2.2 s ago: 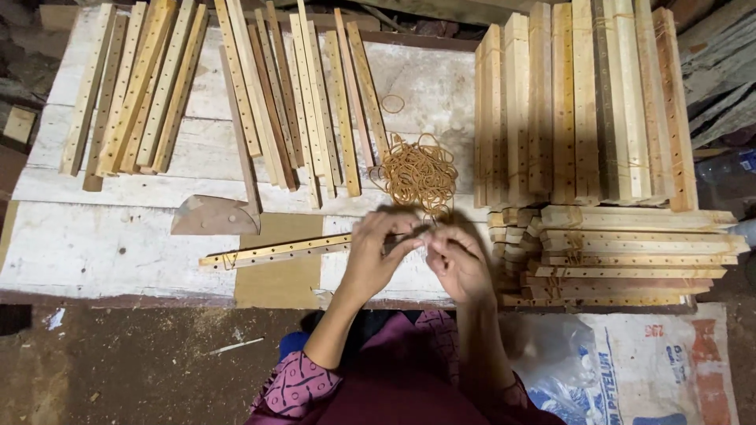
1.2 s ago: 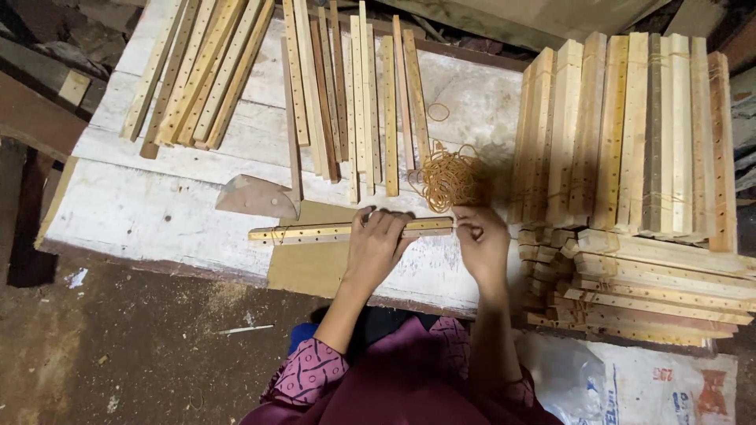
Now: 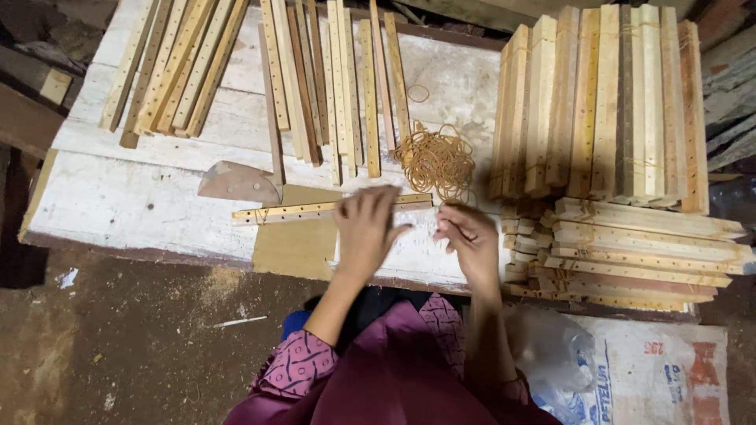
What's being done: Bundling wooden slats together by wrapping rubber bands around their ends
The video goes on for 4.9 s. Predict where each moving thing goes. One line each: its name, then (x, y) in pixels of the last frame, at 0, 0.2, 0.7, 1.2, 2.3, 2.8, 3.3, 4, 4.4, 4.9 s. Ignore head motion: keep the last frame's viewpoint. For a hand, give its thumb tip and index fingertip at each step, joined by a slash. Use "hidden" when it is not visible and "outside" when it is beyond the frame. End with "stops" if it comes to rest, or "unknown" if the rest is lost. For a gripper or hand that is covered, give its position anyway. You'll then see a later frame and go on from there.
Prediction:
bundle of drilled wooden slats: (333, 209) (340, 215) (339, 240) (342, 259) (673, 245) (638, 216) (638, 216) hidden hidden hidden
pile of loose drilled slats: (175, 65) (175, 65) (175, 65) (175, 65) (175, 65) (175, 65) (175, 65) (179, 46) (194, 51) (218, 58)
tan rubber band: (435, 207) (440, 207) (415, 189) (417, 233) hidden hidden hidden hidden hidden hidden
left hand: (413, 229)/(401, 195) (393, 224)/(387, 205) (395, 217)/(388, 194) (406, 259)/(399, 234) (614, 243)/(619, 230) (619, 239)/(605, 209) (338, 183)/(330, 171) (211, 114)/(151, 81) (202, 78)/(129, 49) (234, 94)/(184, 56)
right hand: (442, 226)/(443, 206) (421, 231)/(437, 188) (473, 236)/(449, 233) (438, 209)/(404, 198) outside outside (476, 187)/(469, 174) (276, 132)/(274, 108) (269, 137)/(274, 108) (277, 137)/(279, 109)

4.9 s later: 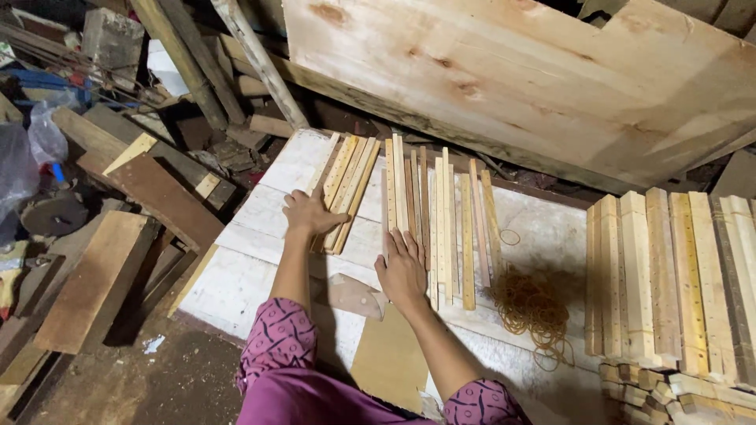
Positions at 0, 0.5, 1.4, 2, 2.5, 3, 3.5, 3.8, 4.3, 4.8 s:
bundle of drilled wooden slats: hidden hidden hidden hidden (378, 223) (392, 239) (420, 240) (466, 329) (442, 361) (440, 359)
pile of loose drilled slats: (343, 189) (372, 216) (371, 222) (374, 214) (369, 216) (368, 225) stops
group of thin wooden slats: (464, 230) (470, 233) (483, 237) stops
left hand: (355, 221)/(322, 187) (393, 249)/(349, 214) (363, 248)/(352, 229) (370, 265)/(351, 252) (379, 278)/(366, 264) (377, 275)/(381, 270) (417, 307)/(418, 290) (416, 371)/(419, 345) (481, 368)/(487, 346) (480, 368)/(487, 350)
right hand: (381, 259)/(386, 236) (390, 273)/(396, 249) (372, 272)/(374, 240) (385, 271)/(376, 245) (377, 259)/(378, 246) (399, 264)/(405, 250) (418, 284)/(419, 262) (489, 311)/(510, 291) (503, 353)/(549, 344) (561, 363)/(570, 348)

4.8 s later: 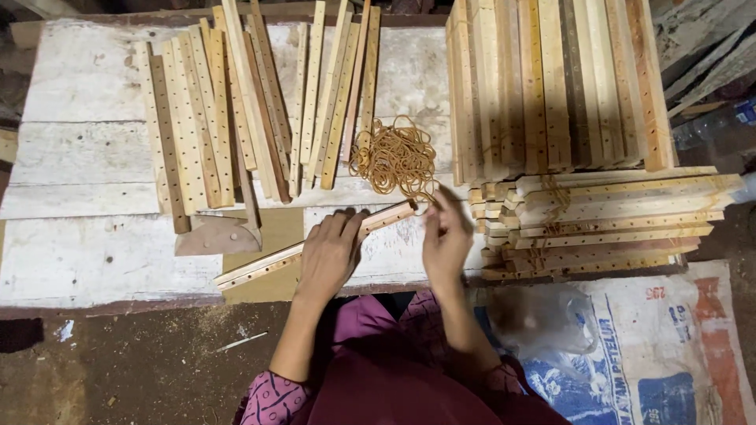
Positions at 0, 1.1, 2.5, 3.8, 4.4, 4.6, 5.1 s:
bundle of drilled wooden slats: (317, 246) (317, 247) (291, 282) (311, 166) (333, 230) (314, 239) (303, 240)
tan rubber band: (423, 203) (419, 210) (386, 254) hidden hidden (242, 268) (227, 266)
left hand: (359, 239)/(361, 220) (371, 236)/(365, 219) (370, 279)/(366, 260) (360, 224)/(341, 201) (320, 252)/(313, 231) (343, 244)/(338, 222) (367, 230)/(363, 214)
right hand: (426, 208)/(434, 190) (437, 214)/(432, 202) (394, 242)/(388, 218) (367, 260)/(364, 241) (426, 186)/(438, 163) (404, 205)/(406, 186) (410, 220)/(412, 210)

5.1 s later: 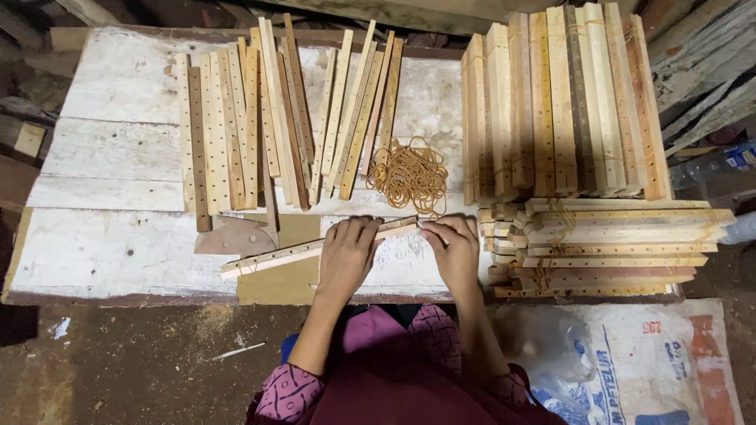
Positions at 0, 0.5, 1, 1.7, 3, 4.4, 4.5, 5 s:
bundle of drilled wooden slats: (320, 247) (323, 249) (326, 259) (318, 282) (659, 223) (625, 209) (625, 209) hidden
tan rubber band: (247, 267) (246, 268) (243, 284) (241, 285) hidden hidden hidden hidden
tan rubber band: (423, 221) (430, 224) (403, 236) hidden hidden hidden hidden hidden
left hand: (382, 242)/(379, 226) (384, 244)/(378, 227) (390, 251)/(388, 230) (397, 286)/(390, 271) (590, 206)/(576, 226) (340, 198)/(336, 186) (335, 195)/(332, 183) (238, 193)/(225, 182)
right hand: (422, 235)/(425, 226) (444, 217)/(444, 207) (395, 252)/(406, 228) (404, 245)/(395, 236) outside (387, 217)/(391, 209) (359, 207)/(368, 196) (342, 190)/(363, 171)

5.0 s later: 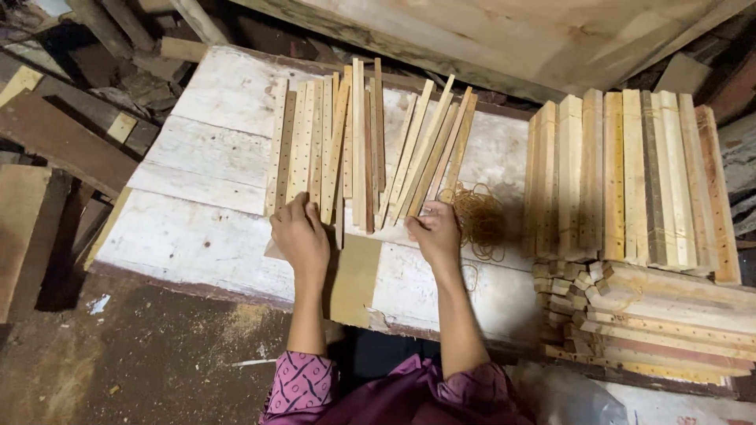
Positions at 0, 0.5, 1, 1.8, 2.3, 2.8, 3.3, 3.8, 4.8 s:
bundle of drilled wooden slats: hidden (412, 173) (325, 180) (433, 251) (402, 272) (393, 265) (390, 265) (391, 267) (406, 283)
tan rubber band: (469, 277) (469, 277) (469, 277) (469, 277) (469, 277) (472, 279) (496, 263) (489, 255) (483, 273)
left hand: (314, 207)/(305, 196) (325, 209)/(303, 186) (336, 224)/(329, 219) (354, 280)/(365, 258) (453, 281)/(449, 255) (442, 265)/(435, 248) (441, 266)/(433, 250) (442, 268)/(430, 251) (455, 282)/(451, 261)
right hand: (407, 221)/(427, 207) (379, 234)/(387, 214) (339, 250)/(346, 222) (472, 228)/(496, 209) (473, 264)/(489, 240) (473, 272)/(484, 270) (497, 270)/(505, 267) (491, 265)/(497, 245) (469, 271)/(469, 276)

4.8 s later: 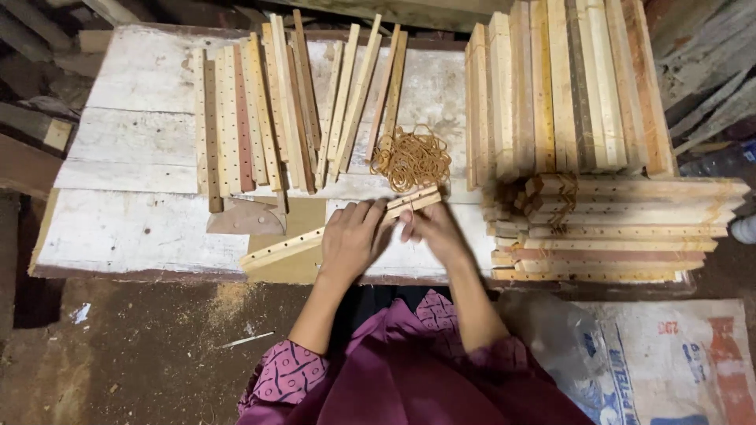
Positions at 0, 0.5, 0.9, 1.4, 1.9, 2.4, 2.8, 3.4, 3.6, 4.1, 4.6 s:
bundle of drilled wooden slats: (341, 230) (333, 241) (326, 252) (340, 188) (357, 144) (365, 200) (336, 215) (327, 216) stops
tan rubber band: (410, 204) (407, 228) (388, 223) hidden hidden hidden (260, 238) (258, 228) stops
tan rubber band: hidden hidden hidden hidden hidden hidden hidden hidden (385, 157) (392, 168) (389, 186)
left hand: (394, 221)/(387, 202) (396, 238)/(400, 221) (383, 243)/(373, 223) (396, 219)/(383, 198) (383, 188)/(370, 171) (336, 225)/(345, 200) (372, 218)/(372, 194) (378, 215)/(373, 197) (377, 215)/(372, 197) (377, 216)/(372, 198) (387, 199)/(379, 174)
right hand: (397, 206)/(401, 212) (442, 217)/(428, 197) (431, 208)/(415, 183) (434, 217)/(439, 202) (392, 237)/(396, 225) (441, 166)/(474, 140) (417, 190)/(430, 168) (391, 161)/(388, 152) (381, 157)/(381, 149) (395, 162)/(392, 147) (400, 184)/(398, 161)

